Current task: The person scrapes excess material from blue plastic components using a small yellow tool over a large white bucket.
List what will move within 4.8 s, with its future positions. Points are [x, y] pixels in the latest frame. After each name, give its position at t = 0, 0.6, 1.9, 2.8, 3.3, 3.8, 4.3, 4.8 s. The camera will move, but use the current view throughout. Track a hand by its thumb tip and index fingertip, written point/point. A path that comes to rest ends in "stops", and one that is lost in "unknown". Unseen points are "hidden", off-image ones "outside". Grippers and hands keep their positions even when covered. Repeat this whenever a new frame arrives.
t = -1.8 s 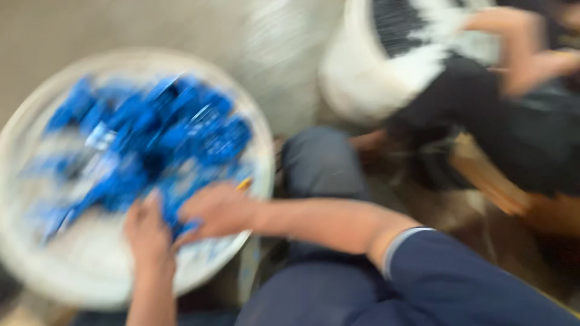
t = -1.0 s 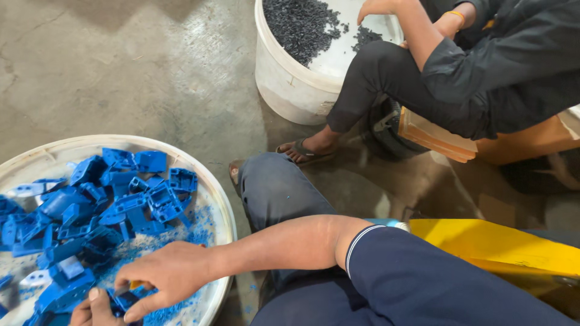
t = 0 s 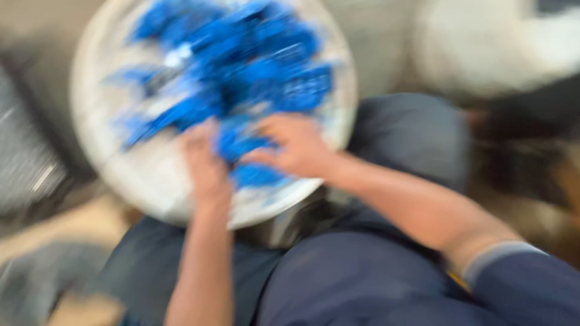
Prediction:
blue plastic housing: [236, 143] [244, 142] [250, 140] [242, 138] [239, 135] [246, 143] [247, 147] [245, 142]
small yellow scraping tool: [239, 149] [259, 144] [261, 142] [268, 139] [267, 141] [266, 130] [255, 133] [272, 149]
left hand: [215, 142]/[210, 127] [233, 119]/[236, 131] [235, 119]/[240, 130] [223, 123]/[224, 129] [224, 125]/[224, 127] [226, 123]/[232, 129] [238, 123]/[239, 129] [230, 119]/[233, 127]
right hand: [247, 162]/[258, 134] [245, 173]/[262, 145] [247, 173]/[267, 145] [249, 162]/[274, 148] [247, 153]/[274, 150] [263, 127]/[269, 129] [255, 131]/[267, 128] [259, 170]/[269, 147]

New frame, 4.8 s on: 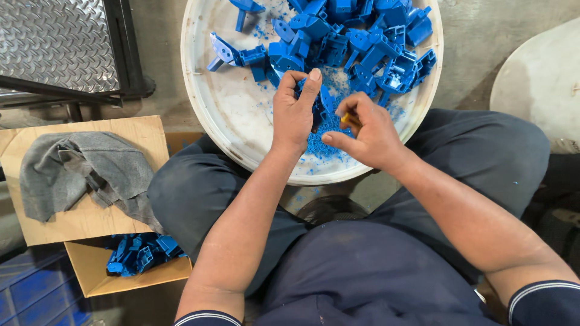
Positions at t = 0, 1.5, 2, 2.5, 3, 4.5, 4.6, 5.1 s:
blue plastic housing: [320, 103] [321, 107] [318, 101] [323, 102] [319, 113] stops
small yellow scraping tool: [346, 119] [342, 118] [345, 110] [349, 106] [347, 107] [340, 111] [339, 113] [338, 126]
left hand: [316, 75]/[313, 85] [307, 74]/[311, 93] [300, 76]/[307, 80] [321, 82]/[302, 87] [311, 86]/[308, 83] stops
right hand: [326, 135]/[342, 116] [319, 132]/[349, 125] [320, 129]/[342, 117] [333, 118]/[336, 109] [322, 141]/[337, 106] [316, 144]/[341, 113] [315, 145]/[341, 116] [314, 142]/[348, 131]

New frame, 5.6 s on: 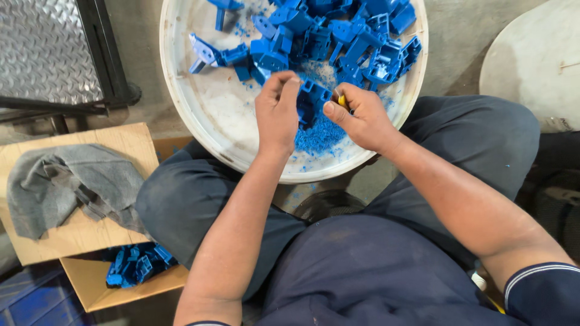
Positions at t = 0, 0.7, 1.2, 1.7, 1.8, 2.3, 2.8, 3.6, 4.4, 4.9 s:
blue plastic housing: [309, 100] [316, 110] [317, 111] [317, 110] [317, 111] [317, 113] [314, 106] [314, 105] [311, 98] [310, 95]
small yellow scraping tool: [343, 101] [341, 100] [342, 101] [339, 101] [339, 101] [335, 111] [339, 102] [333, 110] [332, 108] [331, 117]
left hand: [295, 80]/[298, 82] [303, 83]/[310, 94] [304, 83]/[311, 96] [306, 82]/[309, 101] [307, 82]/[309, 103] [309, 83]/[311, 106] [296, 80]/[304, 99] [298, 78]/[303, 100] [315, 98]/[304, 95] [313, 92]/[303, 93]
right hand: [322, 111]/[336, 111] [315, 128]/[337, 102] [316, 129]/[337, 103] [314, 128]/[337, 103] [315, 130]/[338, 105] [314, 126]/[343, 116] [315, 126]/[336, 105] [313, 125]/[332, 113] stops

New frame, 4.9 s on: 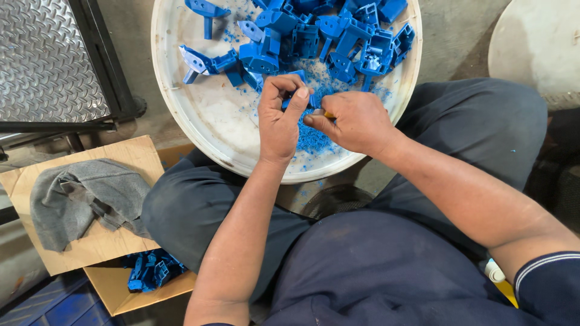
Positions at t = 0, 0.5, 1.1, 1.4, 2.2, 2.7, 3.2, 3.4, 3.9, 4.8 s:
blue plastic housing: [303, 94] [303, 110] [306, 111] [305, 111] [305, 110] [304, 109] [302, 107] [302, 106] [298, 100] [299, 95]
small yellow scraping tool: [326, 114] [331, 99] [327, 104] [323, 109] [323, 107] [323, 107] [322, 112] [322, 116] [327, 109] [320, 109]
left hand: [305, 91]/[295, 92] [299, 83]/[301, 93] [304, 85]/[303, 97] [302, 83]/[302, 97] [301, 80]/[301, 95] [301, 79]/[302, 95] [298, 77]/[299, 93] [296, 76]/[298, 91] [274, 77]/[279, 85] [276, 82]/[283, 88]
right hand: [305, 124]/[333, 118] [308, 145]/[326, 99] [306, 148]/[326, 104] [302, 143]/[325, 111] [302, 148]/[323, 108] [302, 143]/[324, 109] [300, 142]/[326, 115] [298, 141]/[324, 119] [304, 131]/[331, 119] [307, 116]/[332, 120]

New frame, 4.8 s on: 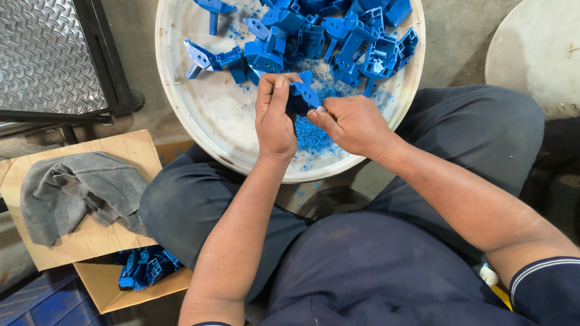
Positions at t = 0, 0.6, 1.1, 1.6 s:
blue plastic housing: [302, 95] [312, 114] [300, 99] [299, 101]
small yellow scraping tool: [322, 110] [321, 94] [314, 123] [326, 107]
left hand: [280, 81]/[286, 87] [308, 84]/[307, 95] [288, 70]/[291, 85] [290, 75]/[289, 85]
right hand: [308, 116]/[333, 122] [327, 92]/[336, 92] [318, 119]/[327, 115] [303, 134]/[320, 106]

